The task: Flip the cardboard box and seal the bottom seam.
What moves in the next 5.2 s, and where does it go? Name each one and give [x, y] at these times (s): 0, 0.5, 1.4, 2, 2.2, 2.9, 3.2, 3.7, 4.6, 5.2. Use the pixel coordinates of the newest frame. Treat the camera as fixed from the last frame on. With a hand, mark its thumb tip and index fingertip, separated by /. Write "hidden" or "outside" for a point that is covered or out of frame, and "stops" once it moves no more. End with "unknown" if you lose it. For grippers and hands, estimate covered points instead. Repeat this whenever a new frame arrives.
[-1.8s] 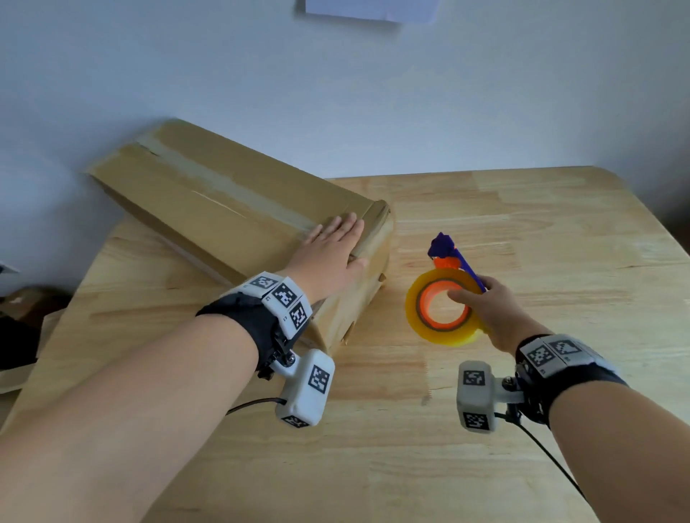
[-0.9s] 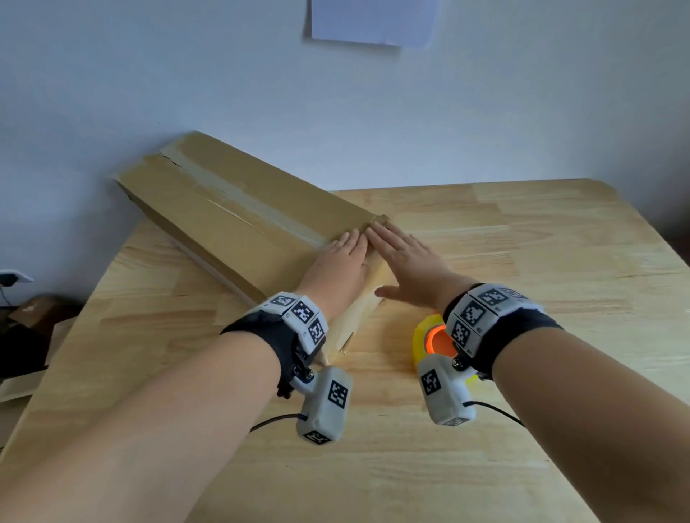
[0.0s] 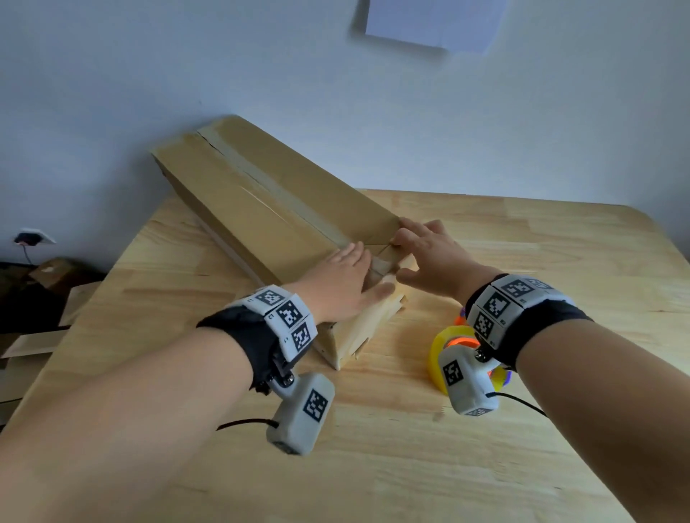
long brown cardboard box: [278, 221] [321, 253] [337, 261] [281, 282] stops
purple and orange tape dispenser with yellow roll: [461, 347] [461, 347] [476, 366] [430, 337] [355, 352] [270, 386] [279, 380] [247, 343] [361, 419] [406, 412]
left hand: [397, 287]/[367, 247] [379, 375]/[400, 309] [385, 321]/[364, 272] [288, 281]/[312, 297] [222, 252]/[286, 322] [223, 300]/[209, 319] [226, 285]/[224, 294] [152, 256]/[135, 278] [185, 342]/[205, 338] [203, 361]/[192, 379]
right hand: [394, 272]/[392, 242] [428, 322]/[427, 305] [490, 371]/[514, 361] [466, 324]/[491, 302] [397, 344]/[394, 269] [284, 413]/[308, 319] [273, 407]/[312, 324] [221, 357]/[217, 240] [339, 421]/[340, 364] [395, 418]/[373, 356]

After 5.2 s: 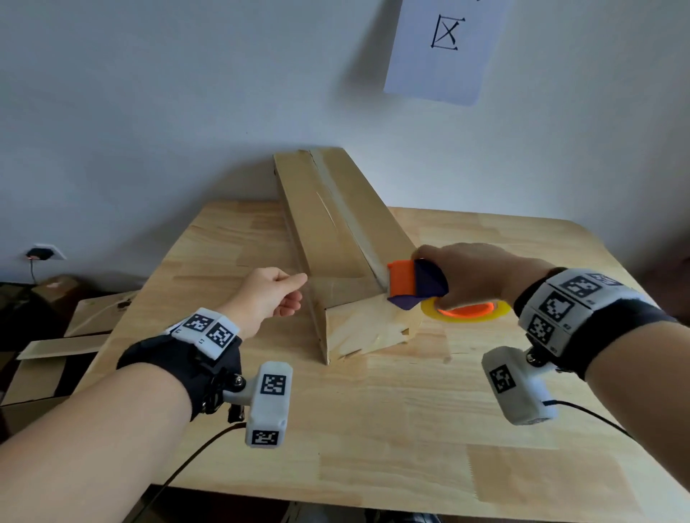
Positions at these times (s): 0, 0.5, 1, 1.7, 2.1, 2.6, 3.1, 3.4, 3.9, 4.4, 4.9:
long brown cardboard box: [345, 246] [345, 246] [345, 246] [345, 246] [345, 246] [345, 246] [345, 246] [345, 246] [338, 245] [329, 244] [326, 244]
purple and orange tape dispenser with yellow roll: [444, 293] [396, 289] [400, 271] [404, 267] [404, 270] [406, 271] [408, 274] [410, 274] [404, 277] [375, 282] [383, 274]
left hand: [305, 277]/[298, 288] [284, 296]/[270, 308] [293, 309]/[285, 320] [301, 310]/[293, 318] [320, 321]/[313, 327] [327, 320]/[315, 332] [321, 323]/[325, 335] [329, 327]/[326, 320] [351, 324]/[349, 276] [326, 330]/[312, 273] [322, 338]/[311, 273]
right hand: [436, 302]/[419, 268] [400, 297]/[380, 271] [391, 282]/[378, 268] [395, 282]/[379, 265] [395, 281]/[383, 268] [396, 283]/[383, 268] [402, 283]/[387, 268] [403, 285]/[387, 268] [403, 285]/[374, 259] [370, 283]/[346, 265] [381, 272]/[352, 258]

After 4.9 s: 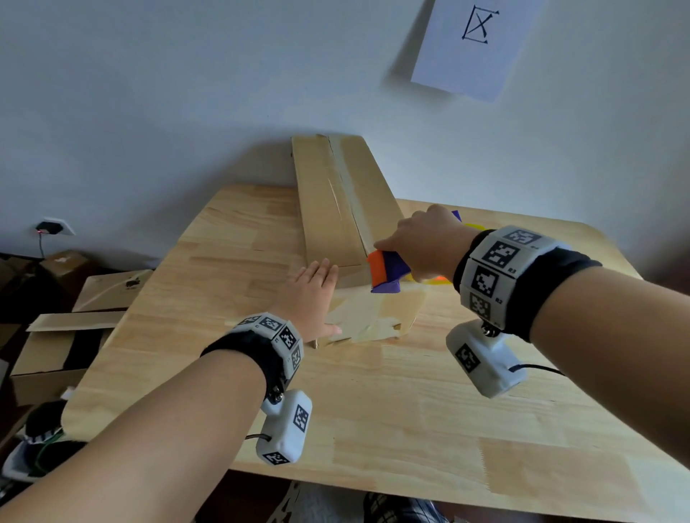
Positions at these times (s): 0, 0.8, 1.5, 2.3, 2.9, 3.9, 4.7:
long brown cardboard box: [349, 232] [349, 233] [354, 234] [362, 231] [362, 227] [373, 232] [369, 235]
purple and orange tape dispenser with yellow roll: [412, 264] [429, 265] [471, 256] [476, 259] [491, 266] [529, 268] [524, 279]
left hand: [344, 324]/[336, 260] [346, 333]/[348, 270] [356, 328]/[360, 269] [408, 314]/[408, 264] [423, 307]/[405, 259] [435, 313]/[421, 264] [443, 282]/[446, 254]
right hand: [411, 262]/[380, 246] [425, 266]/[392, 238] [463, 257]/[429, 234] [470, 258]/[436, 235] [478, 266]/[441, 233] [511, 268]/[481, 238] [519, 284]/[494, 250]

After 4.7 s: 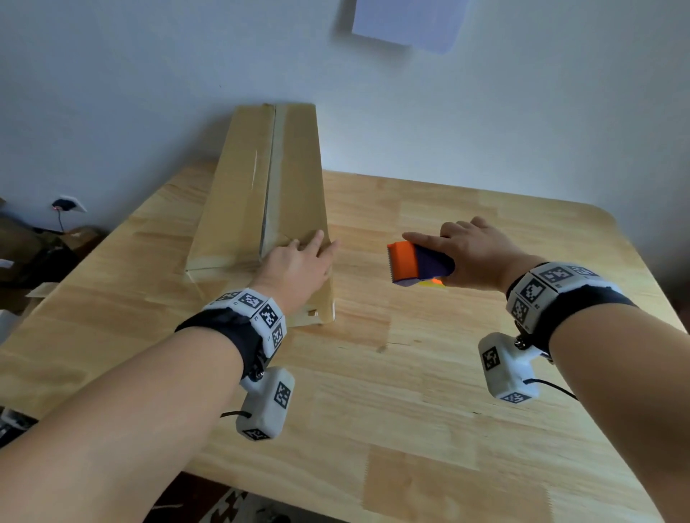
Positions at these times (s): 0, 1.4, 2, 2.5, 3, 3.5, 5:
long brown cardboard box: [267, 210] [269, 207] [270, 206] [266, 207] [261, 215] [254, 212] [227, 211]
purple and orange tape dispenser with yellow roll: [431, 265] [447, 279] [409, 321] stops
left hand: [332, 265]/[343, 233] [312, 256]/[331, 243] [351, 265]/[328, 259] [355, 263]/[335, 248] [250, 294]/[252, 242] [230, 305]/[241, 245] [203, 294]/[211, 269]
right hand: [434, 272]/[404, 230] [416, 285]/[415, 277] [407, 308]/[416, 303] [329, 284]/[352, 244] [358, 275]/[366, 281] [401, 288]/[397, 279] [210, 274]/[221, 281]

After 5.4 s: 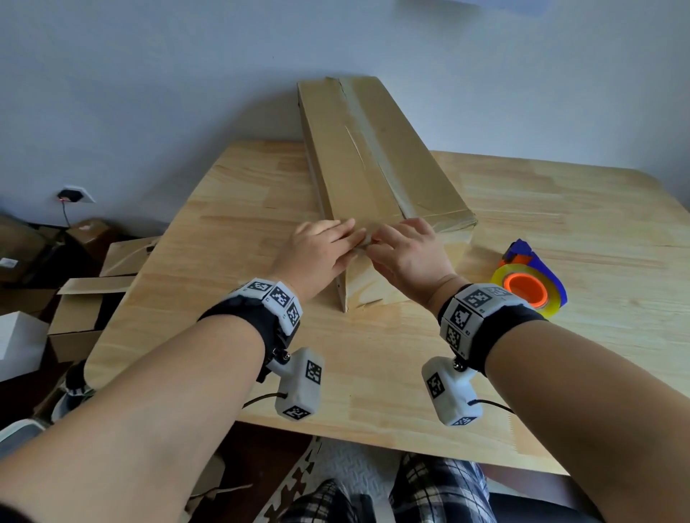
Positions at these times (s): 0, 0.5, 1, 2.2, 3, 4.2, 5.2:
long brown cardboard box: [379, 183] [380, 186] [382, 182] [389, 178] [392, 172] [391, 168] [383, 175]
left hand: [353, 258]/[358, 244] [373, 235]/[372, 225] [371, 251]/[369, 226] [429, 246]/[425, 202] [470, 231]/[479, 201] [470, 233]/[472, 236] [450, 240]/[455, 198]
right hand: [374, 247]/[373, 254] [369, 261]/[372, 248] [381, 242]/[379, 228] [454, 252]/[486, 205] [473, 249]/[470, 249] [455, 257]/[467, 255] [458, 239]/[461, 221]

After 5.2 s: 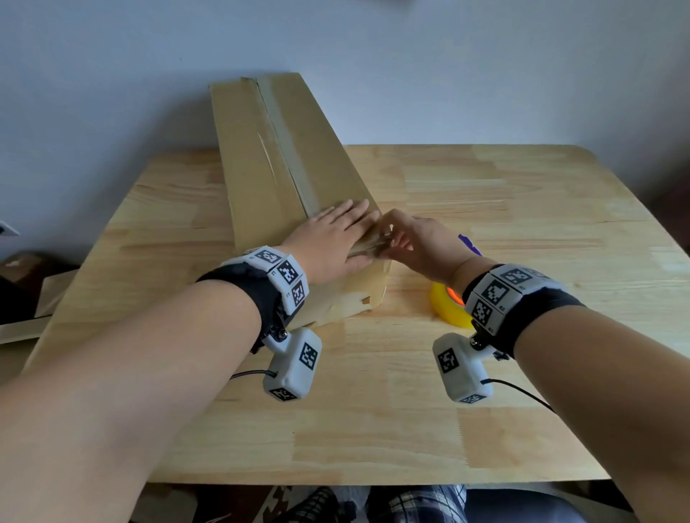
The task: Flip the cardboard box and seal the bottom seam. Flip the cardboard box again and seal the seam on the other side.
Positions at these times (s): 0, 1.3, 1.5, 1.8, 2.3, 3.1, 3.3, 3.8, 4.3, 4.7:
long brown cardboard box: [293, 192] [293, 201] [284, 206] [273, 210] [286, 194] [330, 164] [325, 169] [303, 193] [294, 203] [277, 211]
left hand: [374, 255]/[376, 207] [292, 279]/[298, 229] [277, 275]/[284, 233] [328, 289]/[336, 256] [279, 222]/[292, 174] [228, 169]/[220, 156] [194, 180]/[196, 167] [171, 191]/[163, 197] [165, 221]/[168, 201] [168, 245]/[158, 217]
right hand: [383, 252]/[385, 232] [384, 263]/[377, 234] [362, 257]/[363, 236] [350, 228]/[390, 197] [426, 172]/[420, 159] [350, 171]/[361, 156] [343, 178]/[357, 162] [308, 206]/[358, 191] [302, 222]/[321, 207] [293, 219]/[309, 200]

